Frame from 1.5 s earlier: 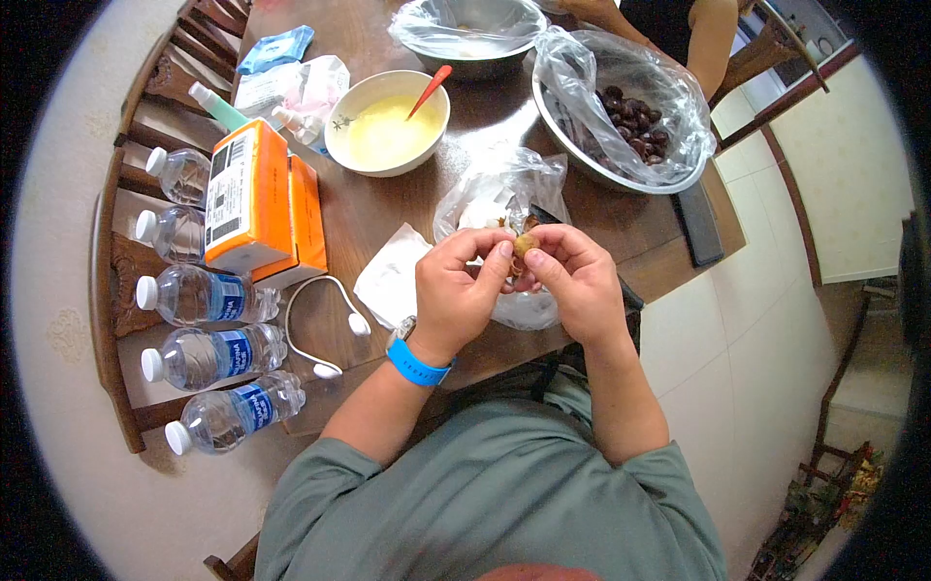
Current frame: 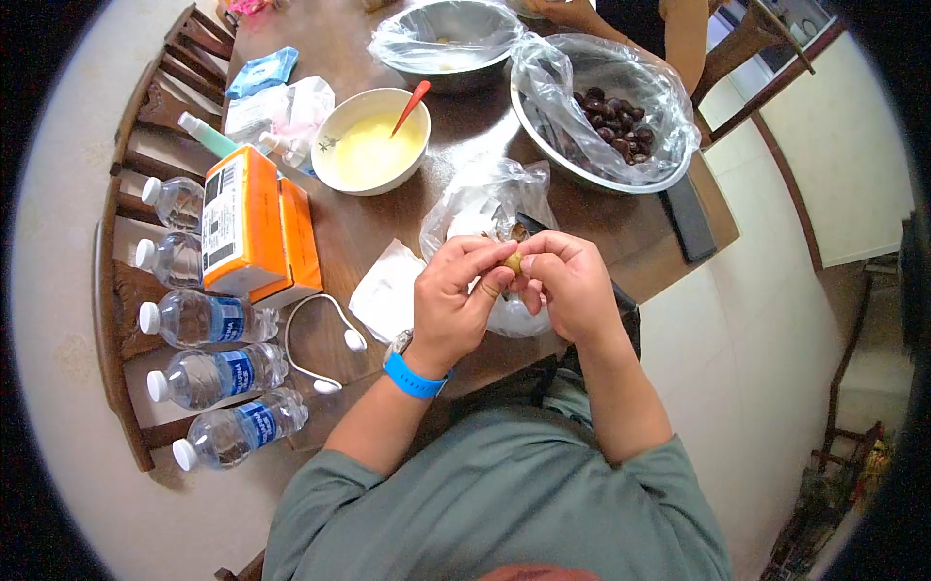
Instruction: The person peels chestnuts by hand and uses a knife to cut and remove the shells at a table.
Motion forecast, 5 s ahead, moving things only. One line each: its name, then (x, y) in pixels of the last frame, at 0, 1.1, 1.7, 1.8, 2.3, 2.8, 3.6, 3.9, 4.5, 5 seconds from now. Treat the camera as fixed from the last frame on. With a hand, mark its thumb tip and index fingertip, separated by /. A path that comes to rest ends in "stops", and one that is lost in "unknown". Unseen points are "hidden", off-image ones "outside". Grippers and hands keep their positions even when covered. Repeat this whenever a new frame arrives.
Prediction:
peeled yellow chestnut: (512, 261) (518, 267) (518, 271) (520, 272) (519, 271) (517, 270) (514, 268) (508, 257) (510, 257) (489, 241)
left hand: (510, 270)/(510, 245) (510, 272)/(515, 252) (512, 274)/(521, 254) (509, 273)/(518, 255) (510, 273)/(516, 256) (508, 272)/(514, 254) (505, 267)/(514, 251) (497, 262)/(507, 239) (499, 261)/(508, 241) (469, 242)/(482, 215)

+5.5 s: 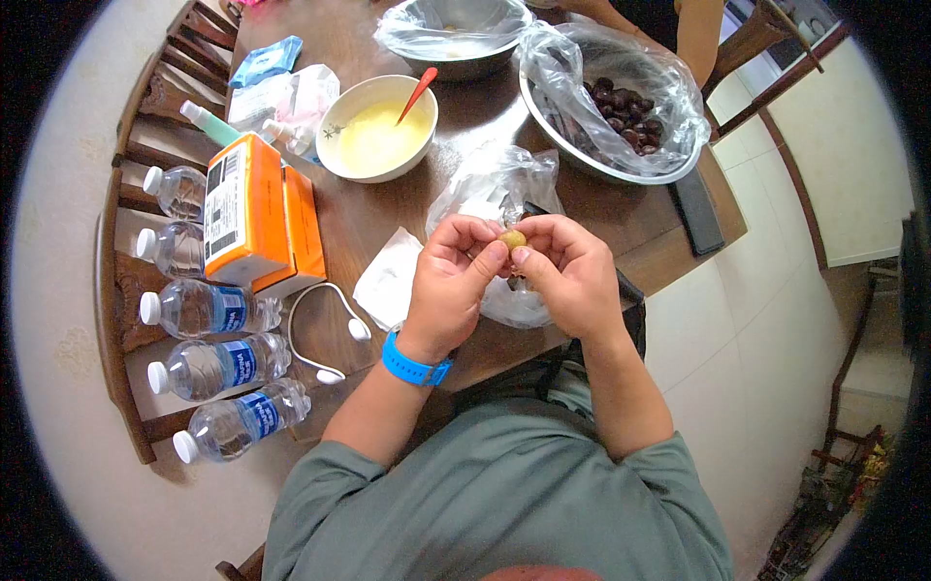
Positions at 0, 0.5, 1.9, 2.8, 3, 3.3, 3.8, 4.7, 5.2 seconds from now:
peeled yellow chestnut: (512, 241) (515, 242) (511, 237) (505, 248) (516, 243) (521, 238) (519, 242) (529, 254) (529, 260)
left hand: (494, 243)/(494, 223) (506, 247)/(519, 223) (489, 235)/(517, 234) (477, 235)/(505, 253) (488, 235)/(506, 247) (510, 249)/(506, 226) (519, 258)/(511, 231) (520, 263)/(526, 238) (523, 268)/(526, 239)
right hand: (518, 254)/(514, 235) (527, 252)/(520, 228) (538, 244)/(533, 240) (513, 256)/(512, 234) (526, 246)/(521, 223) (530, 250)/(530, 221) (524, 259)/(530, 235) (534, 259)/(531, 243) (540, 256)/(532, 248)

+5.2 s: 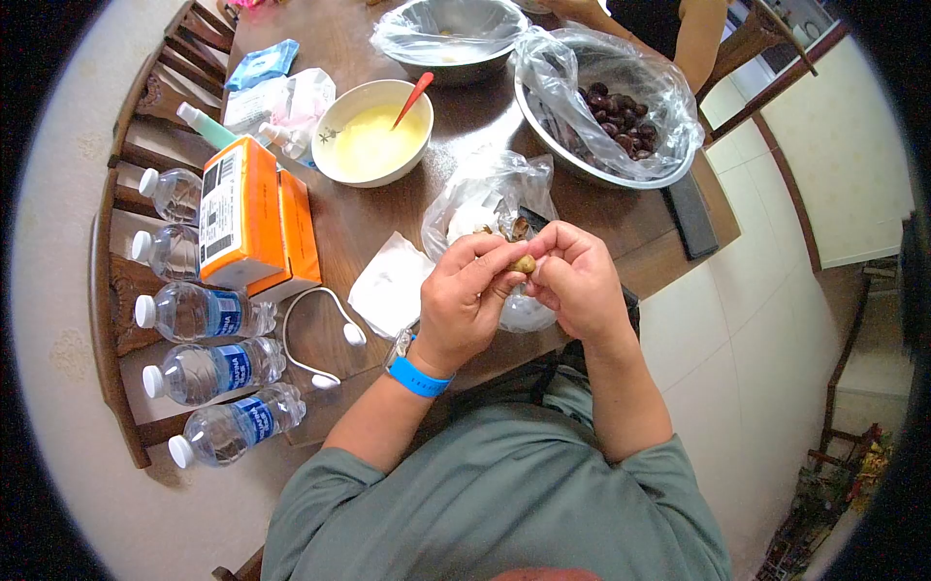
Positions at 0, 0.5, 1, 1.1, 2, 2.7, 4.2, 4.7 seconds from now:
peeled yellow chestnut: (524, 264) (522, 263) (522, 265) (523, 265) (512, 257) (504, 243) (516, 257) (515, 256)
left hand: (519, 272)/(521, 244) (522, 275)/(520, 242) (526, 280)/(520, 245) (527, 279)/(522, 247) (521, 269)/(517, 240) (494, 247)/(501, 224) (511, 258)/(514, 242) (509, 256)/(512, 242)
right hand: (535, 261)/(527, 253) (534, 263)/(525, 253) (532, 259)/(524, 257) (537, 262)/(527, 261) (529, 248)/(521, 243) (537, 242)/(525, 238) (530, 250)/(522, 246) (531, 257)/(524, 248)

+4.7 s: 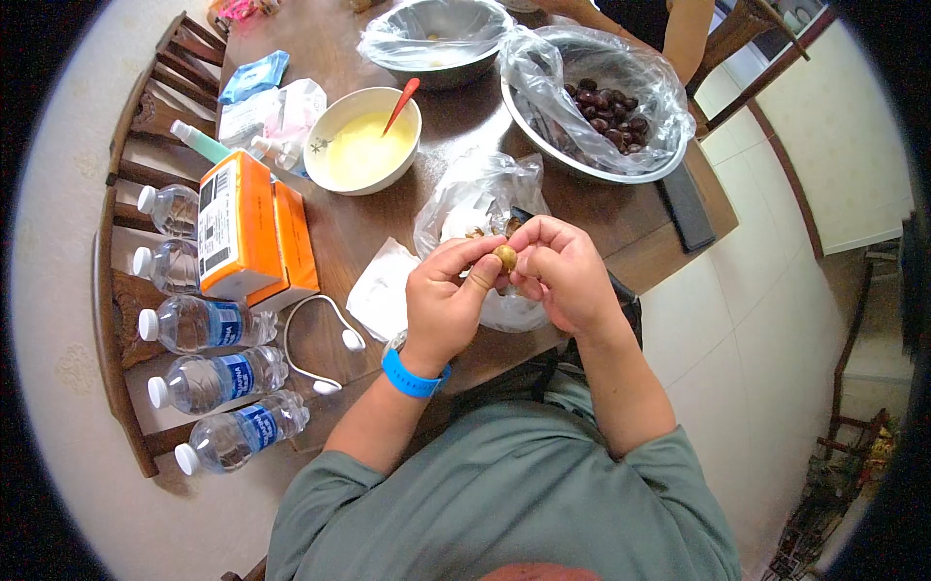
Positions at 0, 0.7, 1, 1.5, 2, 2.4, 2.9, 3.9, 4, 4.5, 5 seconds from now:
peeled yellow chestnut: (505, 257) (504, 253) (504, 253) (506, 252) (508, 254) (500, 246) (483, 236) (497, 248) stops
left hand: (499, 257)/(502, 243) (493, 255)/(502, 237) (500, 261)/(500, 233) (503, 267)/(503, 235) (505, 266)/(505, 239) (494, 259)/(495, 231) (472, 240)/(482, 222) (492, 252)/(496, 230) (489, 251)/(496, 230) (499, 259)/(498, 234) (496, 258)/(499, 235)
right hand: (521, 257)/(514, 249) (515, 252)/(510, 248) (515, 257)/(510, 243) (515, 251)/(514, 240) (519, 252)/(519, 244) (522, 245)/(518, 238) (530, 246)/(520, 246) (520, 243)/(519, 239) (522, 242)/(519, 240) (516, 245)/(516, 240) (541, 243)/(535, 240)

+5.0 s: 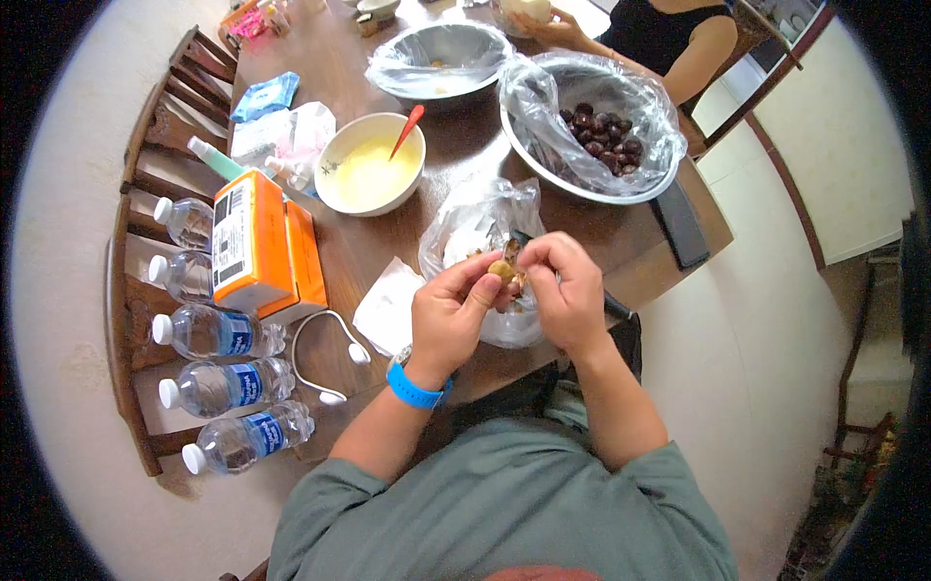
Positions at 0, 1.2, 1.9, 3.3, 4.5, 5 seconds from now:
dark brown unpeeled chestnut: hidden hidden hidden (502, 241) (523, 260) (521, 257)
black knife: (524, 237) (524, 237) (524, 237) (575, 254) (544, 234) (543, 242)
left hand: (495, 277)/(498, 255) (446, 21)/(443, 7) (631, 127)/(636, 112) (501, 255)/(490, 217) (525, 275)/(524, 245) (518, 269)/(518, 237)
right hand: (537, 262)/(531, 260) (512, 295)/(519, 293) (520, 301)/(521, 281) (593, 287)/(597, 266) (533, 264)/(524, 268) (546, 266)/(530, 273)

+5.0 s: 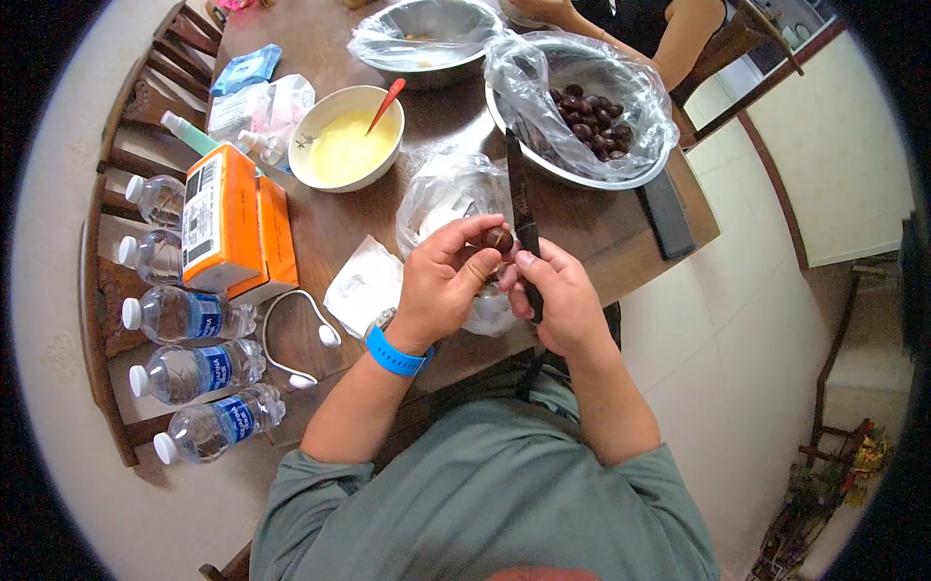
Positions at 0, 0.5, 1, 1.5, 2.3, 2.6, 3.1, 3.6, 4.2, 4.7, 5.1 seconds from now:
dark brown unpeeled chestnut: (499, 240) (471, 221) (466, 217) (466, 216) (454, 210) (451, 210) (453, 211) (441, 210) (462, 221) (469, 220) (495, 240)
black knife: (524, 224) (538, 264) (537, 266) (536, 267) (517, 268) (516, 267) (516, 266) (512, 263) (520, 255) (577, 247) (545, 203)
left hand: (495, 252)/(496, 218) (459, 226)/(470, 193) (455, 222)/(471, 193) (461, 225)/(469, 194) (439, 214)/(456, 185) (444, 218)/(460, 191) (448, 220)/(461, 197) (441, 217)/(447, 194) (455, 227)/(466, 202) (451, 221)/(475, 198) (491, 244)/(504, 221)
right hand: (525, 250)/(508, 257) (563, 297)/(563, 281) (560, 300)/(564, 278) (555, 299)/(561, 274) (529, 303)/(540, 272) (528, 300)/(541, 271) (530, 298)/(546, 270) (523, 298)/(542, 265) (524, 287)/(543, 261) (585, 273)/(603, 254) (526, 260)/(533, 220)

